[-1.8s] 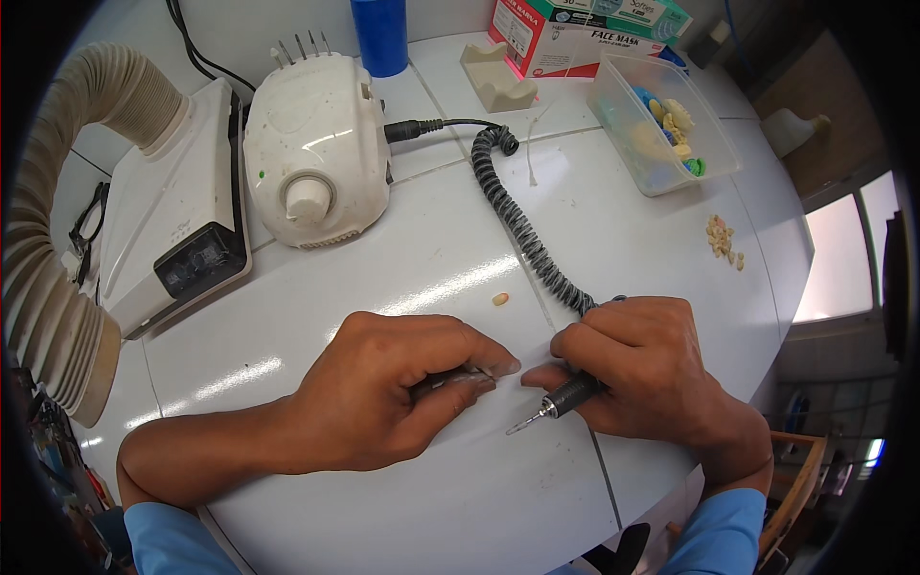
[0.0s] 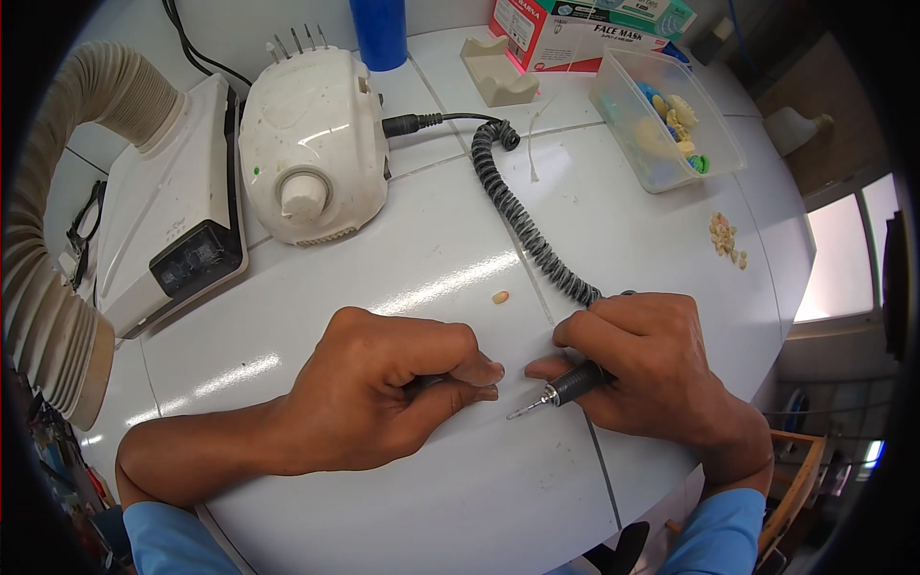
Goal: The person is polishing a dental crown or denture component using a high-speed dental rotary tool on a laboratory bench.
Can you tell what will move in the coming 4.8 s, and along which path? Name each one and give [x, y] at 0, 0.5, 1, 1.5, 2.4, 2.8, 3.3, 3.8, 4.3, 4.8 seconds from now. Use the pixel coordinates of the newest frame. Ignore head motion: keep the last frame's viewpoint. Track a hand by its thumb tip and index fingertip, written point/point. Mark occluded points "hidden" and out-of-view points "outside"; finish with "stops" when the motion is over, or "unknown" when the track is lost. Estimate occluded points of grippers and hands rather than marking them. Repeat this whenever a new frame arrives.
black dental rotary handpiece: hidden [580, 379] [578, 388] [575, 372] [566, 360] stops
left hand: [476, 393]/[484, 383] [480, 386]/[495, 358] [482, 396]/[479, 370] stops

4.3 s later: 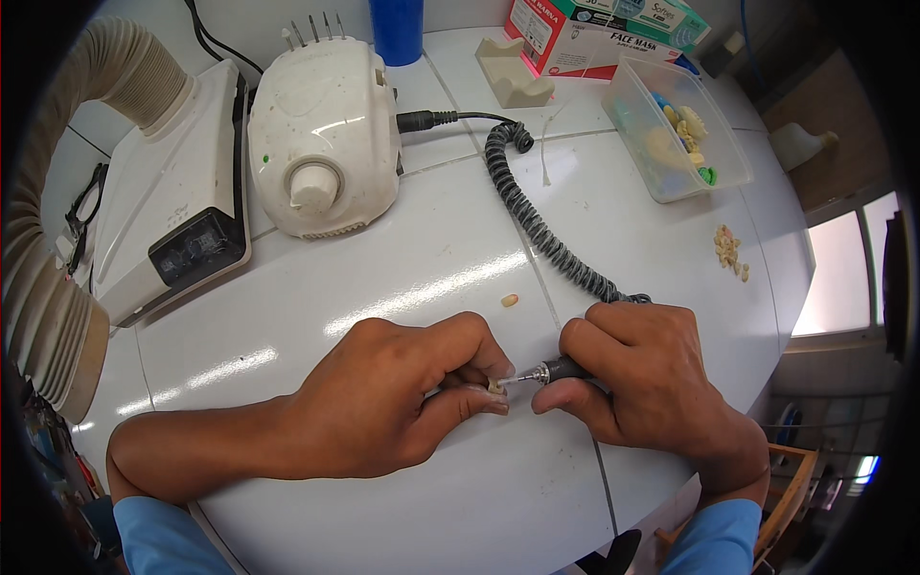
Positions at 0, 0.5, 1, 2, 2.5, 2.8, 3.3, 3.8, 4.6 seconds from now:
black dental rotary handpiece: [571, 368] [573, 368] [590, 273] [565, 235] [562, 237] [562, 250] [559, 263] [549, 256] [513, 244]
small ivory dental crown: [496, 387] [496, 385] [465, 327] hidden hidden hidden hidden hidden [366, 253]
left hand: [486, 406]/[487, 377] [487, 405]/[489, 374] [463, 342]/[476, 323] [448, 270]/[478, 260] [354, 233]/[368, 226] [344, 233]/[357, 222] [343, 244]/[347, 225] [337, 233]/[339, 206] [733, 229]/[738, 219]
right hand: [525, 405]/[587, 369] [528, 401]/[588, 365] [543, 282]/[587, 268] [525, 263]/[553, 241] [525, 259]/[557, 243] [527, 270]/[559, 256] [530, 292]/[558, 270] [531, 294]/[548, 264] [535, 292]/[529, 241]

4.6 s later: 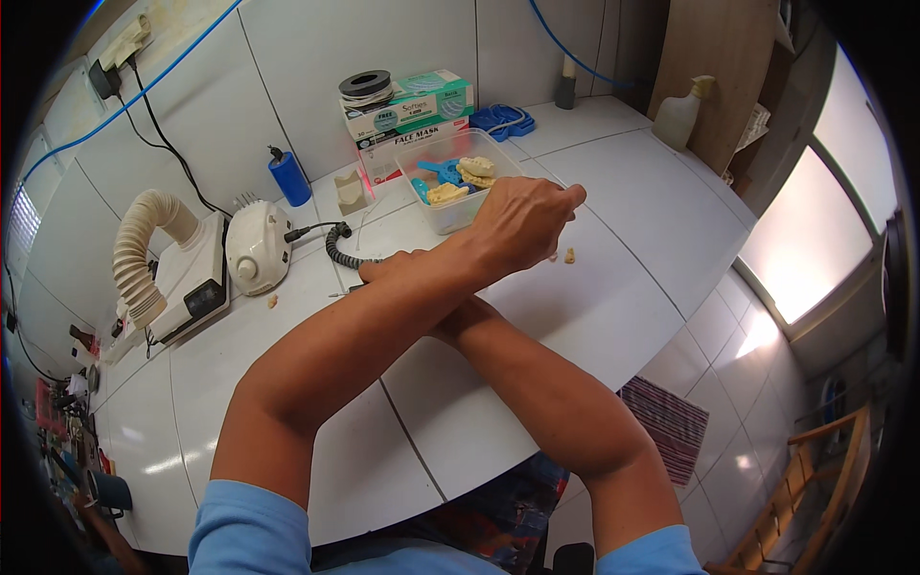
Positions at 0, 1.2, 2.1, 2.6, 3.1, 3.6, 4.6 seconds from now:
black dental rotary handpiece: [358, 289] [377, 287] [396, 277] [383, 303] [385, 304] stops
ivory denture tooth piece: hidden hidden [331, 296] [336, 309] [335, 311] [338, 317] [339, 321]
left hand: [559, 225]/[560, 214] [480, 202]/[478, 185] [335, 305]/[332, 288] [335, 322]/[326, 303] [333, 323]/[326, 306] [334, 330]/[328, 310] [336, 332]/[331, 317]
right hand: [372, 313]/[379, 288] [362, 305]/[381, 284] [372, 284]/[419, 293] [363, 306]/[401, 311] [362, 307]/[403, 317] stops

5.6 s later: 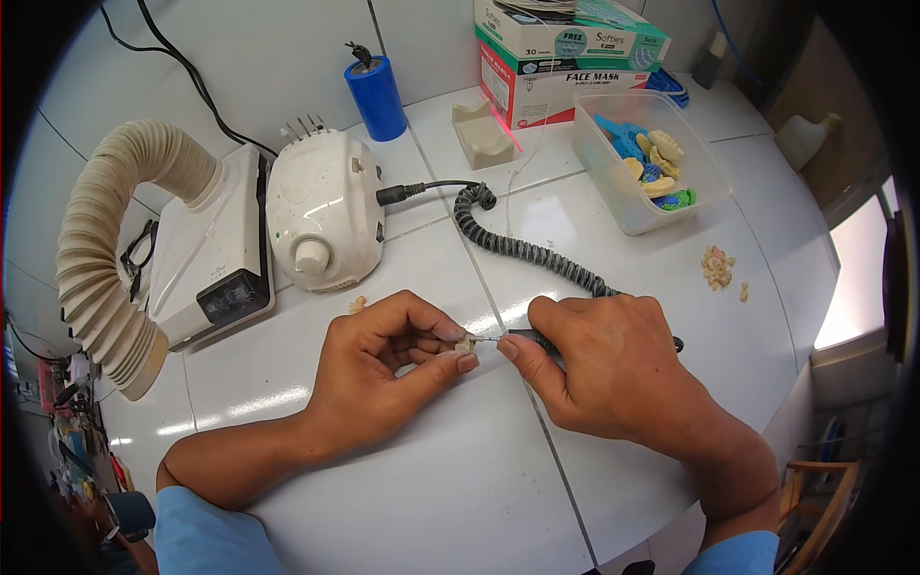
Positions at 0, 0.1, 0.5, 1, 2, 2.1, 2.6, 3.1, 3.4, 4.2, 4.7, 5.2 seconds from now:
left hand: [458, 363]/[450, 340] [457, 364]/[451, 343] [458, 365]/[450, 343] [452, 348]/[454, 320] [457, 356]/[453, 322] [459, 357]/[454, 323] [457, 365]/[449, 342] [460, 364]/[454, 342] stops

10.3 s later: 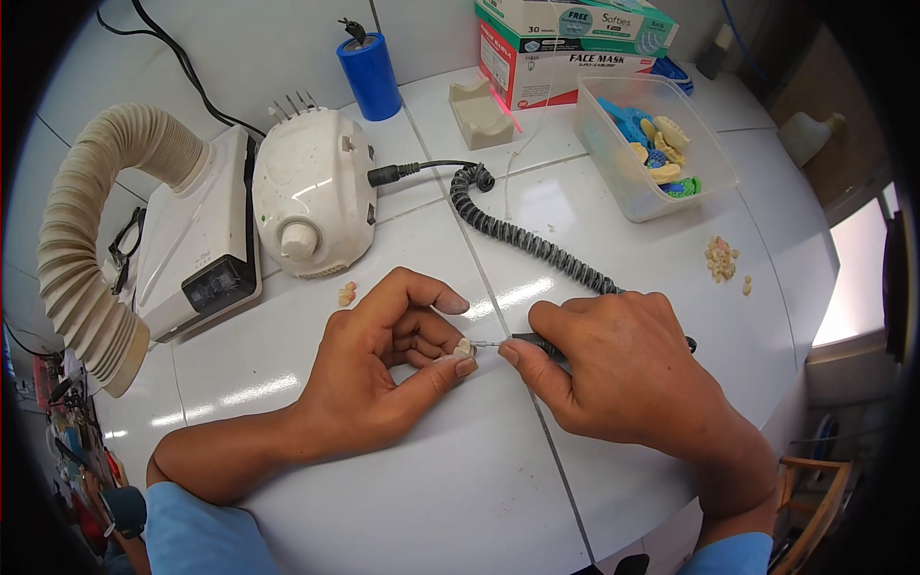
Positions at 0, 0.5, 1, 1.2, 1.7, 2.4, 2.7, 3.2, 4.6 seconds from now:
black dental rotary handpiece: [543, 344] [551, 338] [554, 334] [553, 335] [569, 283] [566, 279] [570, 283] [570, 314] [542, 342]
ivory denture tooth piece: [463, 349] [458, 335] [459, 331] [458, 331] hidden hidden hidden hidden [458, 345]
left hand: [464, 368]/[453, 308] [455, 353]/[464, 318] [451, 343]/[459, 320] [449, 339]/[455, 317] [462, 351]/[470, 337] [446, 347]/[461, 341] [442, 336]/[455, 330] [430, 310]/[442, 294] [455, 357]/[452, 339]
right hand: [514, 350]/[559, 356] [519, 343]/[566, 355] [522, 337]/[567, 353] [521, 338]/[567, 354] [541, 280]/[576, 307] [535, 277]/[565, 296] [537, 284]/[567, 302] [533, 306]/[569, 330] [517, 351]/[559, 351]

